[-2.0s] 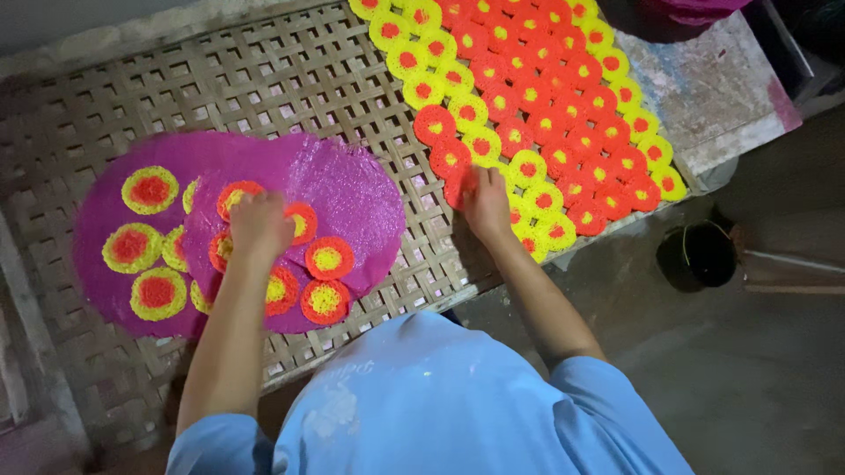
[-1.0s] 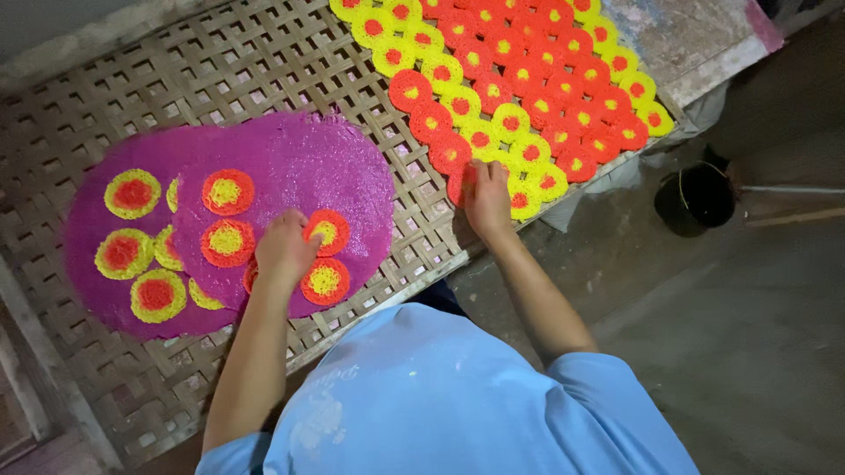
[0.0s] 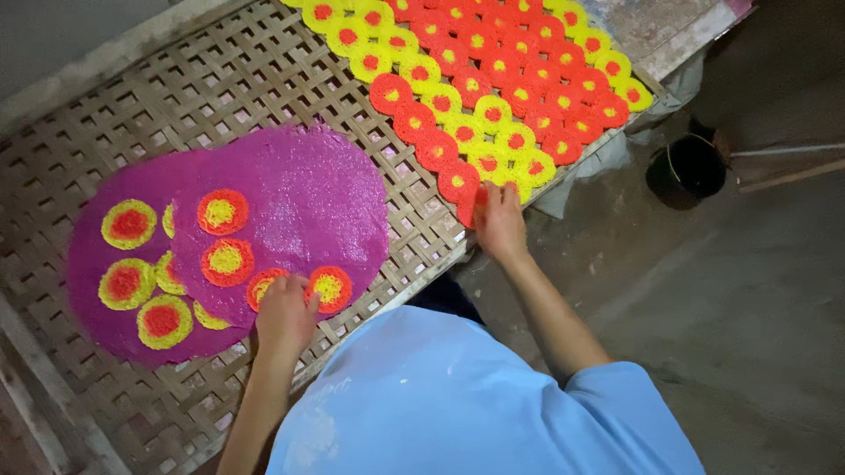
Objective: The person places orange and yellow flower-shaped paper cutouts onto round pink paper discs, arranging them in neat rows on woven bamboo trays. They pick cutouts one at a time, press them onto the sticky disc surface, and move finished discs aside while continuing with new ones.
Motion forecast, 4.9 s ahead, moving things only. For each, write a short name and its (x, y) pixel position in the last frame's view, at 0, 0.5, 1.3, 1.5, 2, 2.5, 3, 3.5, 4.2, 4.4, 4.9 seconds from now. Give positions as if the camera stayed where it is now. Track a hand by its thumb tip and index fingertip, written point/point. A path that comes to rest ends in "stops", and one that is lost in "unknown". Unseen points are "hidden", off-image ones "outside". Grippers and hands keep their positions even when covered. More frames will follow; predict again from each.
orange cutout with yellow center: (327, 289) (360, 214) outside outside outside outside outside outside stops
orange cutout with yellow center: (222, 212) (222, 212) (216, 205) (218, 204) (265, 67) (269, 14) stops
orange cutout with yellow center: (226, 261) (226, 261) (226, 261) (226, 261) (226, 261) (218, 252) (225, 260) (247, 169) (289, 45) (298, 39) (298, 39)
orange cutout with yellow center: (265, 288) (265, 288) (265, 288) (265, 288) (265, 288) (265, 288) (265, 288) (265, 288) (265, 288) (265, 288) (317, 149)
round pink sheet: (280, 224) (280, 224) (280, 224) (280, 224) (280, 224) (280, 224) (280, 224) (280, 224) (287, 221) (283, 219) (237, 234)
left hand: (317, 297)/(305, 281) (334, 239)/(322, 222) (209, 215)/(188, 218) (215, 206)/(197, 209) (248, 186)/(224, 180) (216, 258)/(179, 250) (221, 275)/(198, 280) (262, 189)/(235, 184) (216, 274)/(190, 276) (228, 280)/(202, 274) (158, 286)/(148, 271)
right hand: (477, 211)/(487, 181) (364, 196)/(358, 194) outside outside (263, 64)/(256, 64) (274, 12)/outside outside (254, 150)/(251, 169) (300, 43)/(277, 10) (289, 168)/(285, 159) (319, 141)/(314, 136)

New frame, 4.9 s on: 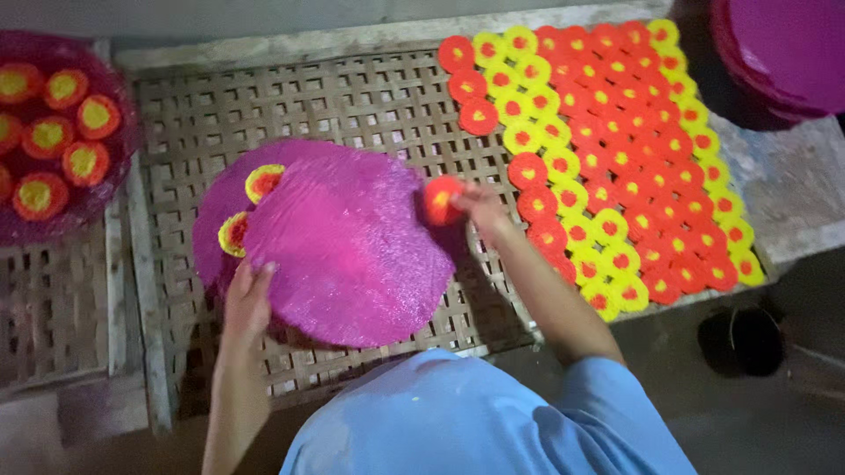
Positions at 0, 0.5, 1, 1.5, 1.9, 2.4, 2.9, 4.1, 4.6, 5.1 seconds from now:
orange cutout with yellow center: (444, 201) (486, 148) (495, 153) stops
round pink sheet: (350, 247) (343, 258) (391, 284) (668, 117) outside (804, 14) outside stops
yellow cutout with orange center: hidden hidden hidden (358, 221) (358, 221) (358, 221) (301, 180) (494, 179) (502, 186) (502, 186)
yellow cutout with orange center: (304, 186) (304, 186) (304, 186) (304, 186) (304, 186) (304, 186) (304, 186) (329, 202) (465, 238) (508, 217)
yellow cutout with orange center: hidden hidden hidden (342, 267) (342, 267) (342, 267) (342, 267) (342, 267) (342, 267) (360, 263)
left hand: (271, 264)/(264, 244) (261, 281)/(261, 260) (347, 261)/(351, 242) (453, 275)/(450, 257) (465, 258)/(450, 235) (408, 229)/(389, 212) (346, 194)/(332, 172) (320, 196)/(308, 183) (405, 261)/(394, 232) (349, 259)/(342, 246)
right hand: (448, 194)/(445, 188) (486, 143)/(498, 117) (385, 265)/(378, 233) (679, 80)/(677, 58) outside (790, 23)/(772, 10) (514, 197)/(507, 183) (505, 173)/(509, 146) (473, 228)/(467, 216) (517, 213)/(524, 190)

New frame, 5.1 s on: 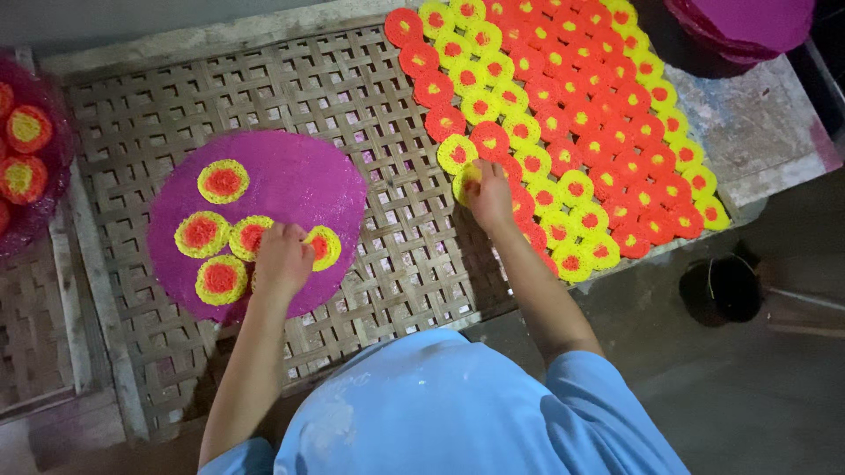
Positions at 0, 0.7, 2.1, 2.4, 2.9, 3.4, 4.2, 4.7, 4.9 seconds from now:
yellow cutout with orange center: (321, 247) (473, 229) (483, 225) stops
yellow cutout with orange center: (288, 258) (288, 258) (488, 256) stops
yellow cutout with orange center: (251, 237) (251, 237) (260, 244) (271, 248) (470, 295) (502, 287) (495, 276) stops
yellow cutout with orange center: (202, 234) (202, 234) (202, 234) (202, 234) (202, 234) (219, 249) (345, 111) (357, 27) (357, 27)
left hand: (311, 244)/(302, 232) (292, 282)/(278, 249) (250, 240)/(236, 218) (270, 245)/(255, 219) (293, 283)/(276, 259) (227, 249)/(196, 224) (261, 210)/(237, 203) (232, 179)/(196, 166) (230, 183)/(203, 183)
right hand: (475, 181)/(479, 157) (468, 226)/(472, 207) (495, 254)/(509, 232) (433, 270)/(438, 249) (471, 293)/(473, 278) (499, 290)/(514, 263) (336, 99)/(329, 88) (350, 15)/outside (359, 20)/outside

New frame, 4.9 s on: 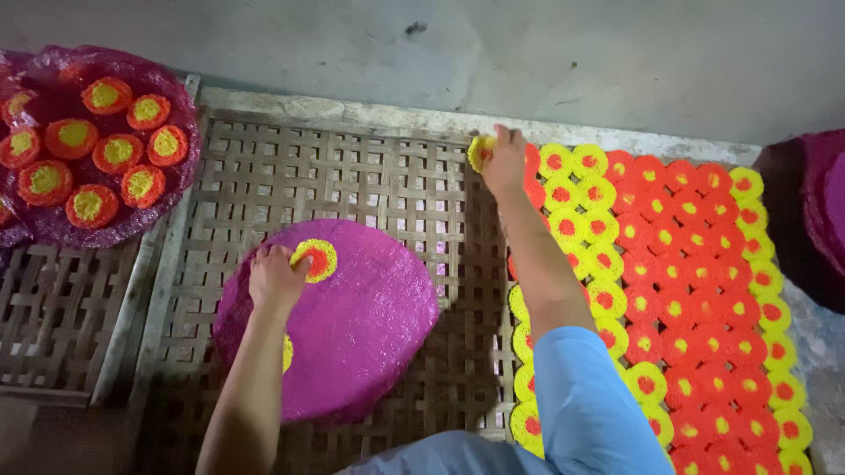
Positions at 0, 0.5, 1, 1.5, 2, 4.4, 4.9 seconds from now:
round pink sheet: (326, 319) (326, 319) (326, 319) (326, 319) (326, 319) outside outside
yellow cutout with orange center: (314, 260) (416, 229) (487, 187) stops
yellow cutout with orange center: (285, 354) (285, 354) (272, 351) (272, 357) (310, 353) (485, 227) (485, 227)
left hand: (312, 254)/(289, 246) (352, 304)/(335, 279) (271, 347)/(249, 317) (270, 346)/(251, 341) (318, 339)/(305, 332) (369, 408)/(354, 399) (328, 450)/(307, 449)
right hand: (486, 148)/(494, 115) (416, 228)/(414, 223) (491, 181)/(497, 162) (490, 145)/(493, 133) (357, 298)/(347, 308) outside outside

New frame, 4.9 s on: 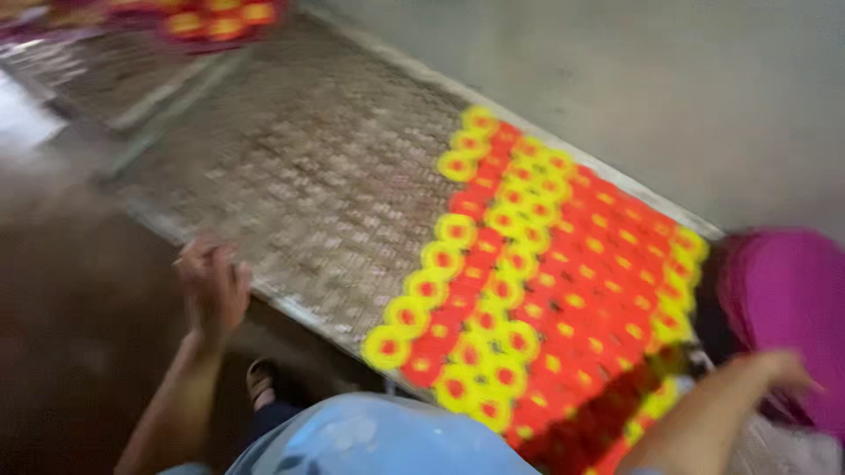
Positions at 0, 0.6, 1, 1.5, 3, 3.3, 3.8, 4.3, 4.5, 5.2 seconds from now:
magenta sheet with orange cutouts: (218, 18) (218, 18) (218, 18) (255, 7) (329, 117) stops
magenta sheet with orange cutouts: hidden outside outside outside (223, 7) (213, 0) (227, 100) (239, 140) stops
orange cutout with yellow center: hidden hidden hidden outside outside outside (227, 110) (322, 170) (331, 172) (443, 225)
orange cutout with yellow center: hidden outside outside outside outside outside (267, 89) (283, 119) stops
orange cutout with yellow center: hidden hidden hidden outside outside outside (153, 90) (253, 174) stops
orange cutout with yellow center: hidden outside outside outside outside outside (259, 72) (256, 99) stops
orange cutout with yellow center: hidden outside outside outside outside (172, 2) (177, 90) (217, 176) stops
orange cutout with yellow center: hidden outside outside outside outside outside (199, 81) (233, 139) stops
left hand: (244, 262)/(231, 247) (80, 289)/(68, 274) (68, 179)/(73, 166) (69, 102)/(78, 89) outside outside (220, 71)/(245, 65) (199, 147)/(208, 132) (204, 153)/(214, 141) (285, 168)/(292, 141)
right hand: (817, 344)/(830, 354) (239, 180)/(245, 167) (259, 66)/(273, 63) (307, 23)/(323, 31) (296, 65)/(315, 66) (286, 40)/(296, 38) (326, 149)/(329, 146) (308, 185)/(323, 173) (310, 168)/(323, 169) (446, 208)/(458, 210)

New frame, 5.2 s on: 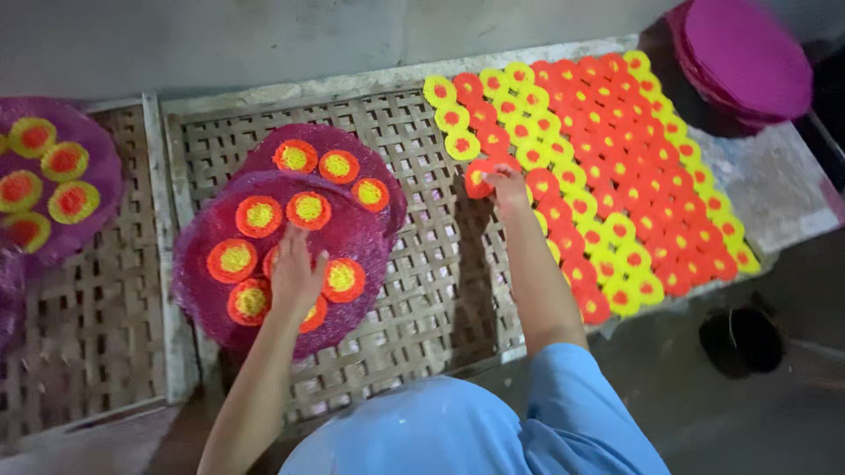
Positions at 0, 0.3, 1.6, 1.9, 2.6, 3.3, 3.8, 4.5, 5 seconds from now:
orange cutout with yellow center: (481, 178) (462, 175) (468, 180) stops
orange cutout with yellow center: (308, 210) (307, 208) (476, 207) stops
orange cutout with yellow center: (342, 278) (342, 278) (340, 289) (413, 278) (486, 236) (491, 242) stops
orange cutout with yellow center: (259, 215) (259, 215) (259, 215) (259, 215) (262, 221) (482, 280) (500, 271) stops
orange cutout with yellow center: (312, 313) (312, 313) (312, 313) (312, 313) (312, 313) (312, 313) (309, 326) (510, 301) (514, 305)
orange cutout with yellow center: (272, 263) (272, 263) (272, 263) (272, 263) (272, 263) (272, 263) (272, 263) (286, 277) (439, 340)
left hand: (324, 251)/(303, 224) (306, 219)/(278, 193) (329, 291)/(321, 275) (399, 289)/(393, 270) (258, 213)/(242, 204) (320, 314)/(309, 282) (291, 323)/(285, 311) (281, 274)/(272, 253) (420, 371)/(422, 335)
right hand: (477, 163)/(484, 156) (458, 160)/(469, 144) (486, 206)/(489, 187) (433, 266)/(416, 268) (492, 232)/(502, 215) (482, 281)/(486, 267) (491, 276)/(509, 261) (513, 303)/(522, 286) (461, 334)/(441, 328)

